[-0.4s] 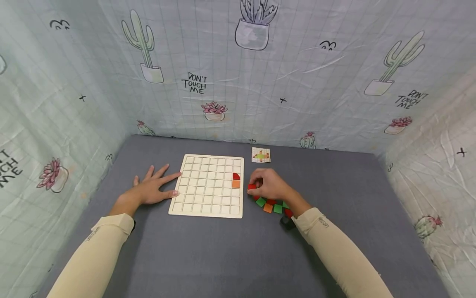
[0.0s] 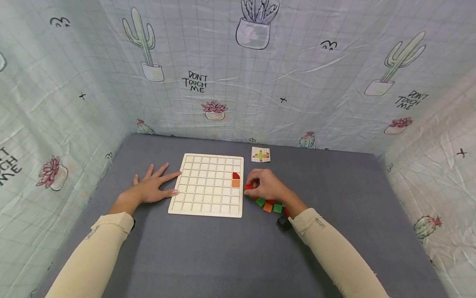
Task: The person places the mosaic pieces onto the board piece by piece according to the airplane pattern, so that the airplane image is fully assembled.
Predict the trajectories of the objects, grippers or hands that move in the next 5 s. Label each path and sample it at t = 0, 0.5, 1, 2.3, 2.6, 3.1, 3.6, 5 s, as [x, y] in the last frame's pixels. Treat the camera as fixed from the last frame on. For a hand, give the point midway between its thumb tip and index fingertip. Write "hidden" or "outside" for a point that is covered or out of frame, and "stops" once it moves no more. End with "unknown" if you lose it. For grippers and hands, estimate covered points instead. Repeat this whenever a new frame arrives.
red quarter-circle tile: [248, 187] [245, 189] [242, 189] [237, 190] stops
right hand: [245, 192] [241, 193] [238, 194] [232, 194] stops

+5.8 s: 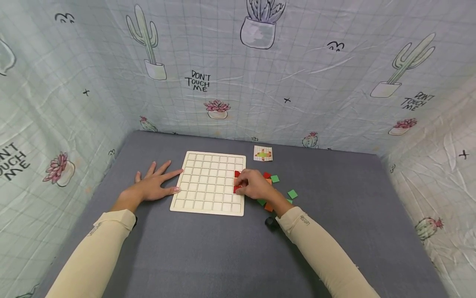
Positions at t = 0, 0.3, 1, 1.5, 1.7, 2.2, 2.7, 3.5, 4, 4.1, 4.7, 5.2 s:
orange square tile: hidden hidden hidden [275, 194] [275, 194] [275, 194] [275, 194] [271, 191] [265, 189] [264, 189] [258, 186] [253, 185]
right hand: [233, 190] [233, 189] [253, 189] [265, 189] [271, 190] [276, 192] [275, 196] [273, 195] [267, 193] [265, 193] [259, 191] [254, 189]

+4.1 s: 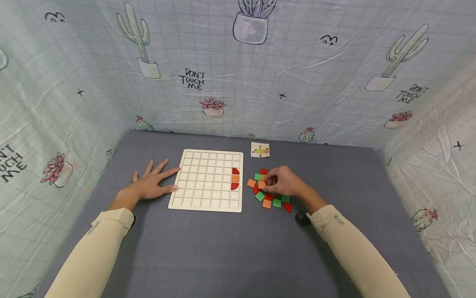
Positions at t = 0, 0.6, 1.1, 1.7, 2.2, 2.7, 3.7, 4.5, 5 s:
orange square tile: [262, 185] [255, 183] [250, 181] [245, 181] [242, 181] [238, 180] [232, 179] [229, 178] [228, 178]
right hand: [263, 189] [256, 187] [251, 185] [246, 184] [242, 184] [239, 184] [232, 182] [229, 181] [227, 181]

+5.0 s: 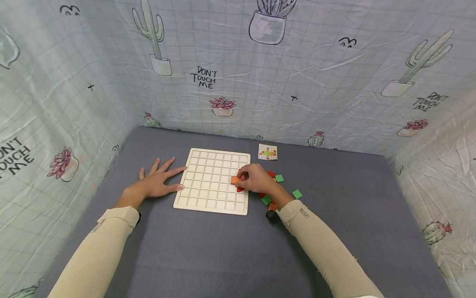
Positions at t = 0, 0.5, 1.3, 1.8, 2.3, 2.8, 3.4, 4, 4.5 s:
right hand: [234, 183] [233, 183] [233, 183] [233, 182] [233, 180] [253, 184] stops

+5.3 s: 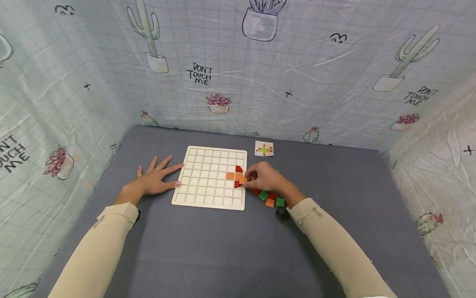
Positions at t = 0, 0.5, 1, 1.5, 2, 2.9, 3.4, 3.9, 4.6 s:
orange square tile: [243, 180] [239, 181] [236, 182] [233, 182] [233, 184] stops
right hand: [242, 184] [239, 184] [235, 184] [233, 185] [233, 185] stops

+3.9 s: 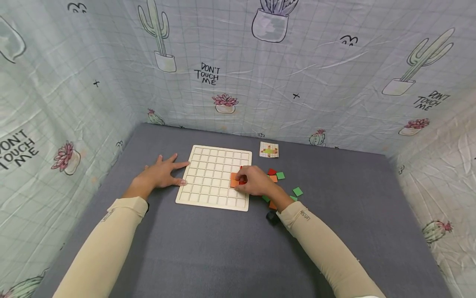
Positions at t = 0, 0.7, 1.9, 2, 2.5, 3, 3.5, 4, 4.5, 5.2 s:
right hand: [234, 186] [233, 186] [239, 182] [242, 181] [261, 175] [274, 173] [283, 175] [285, 177] [282, 176] [280, 180]

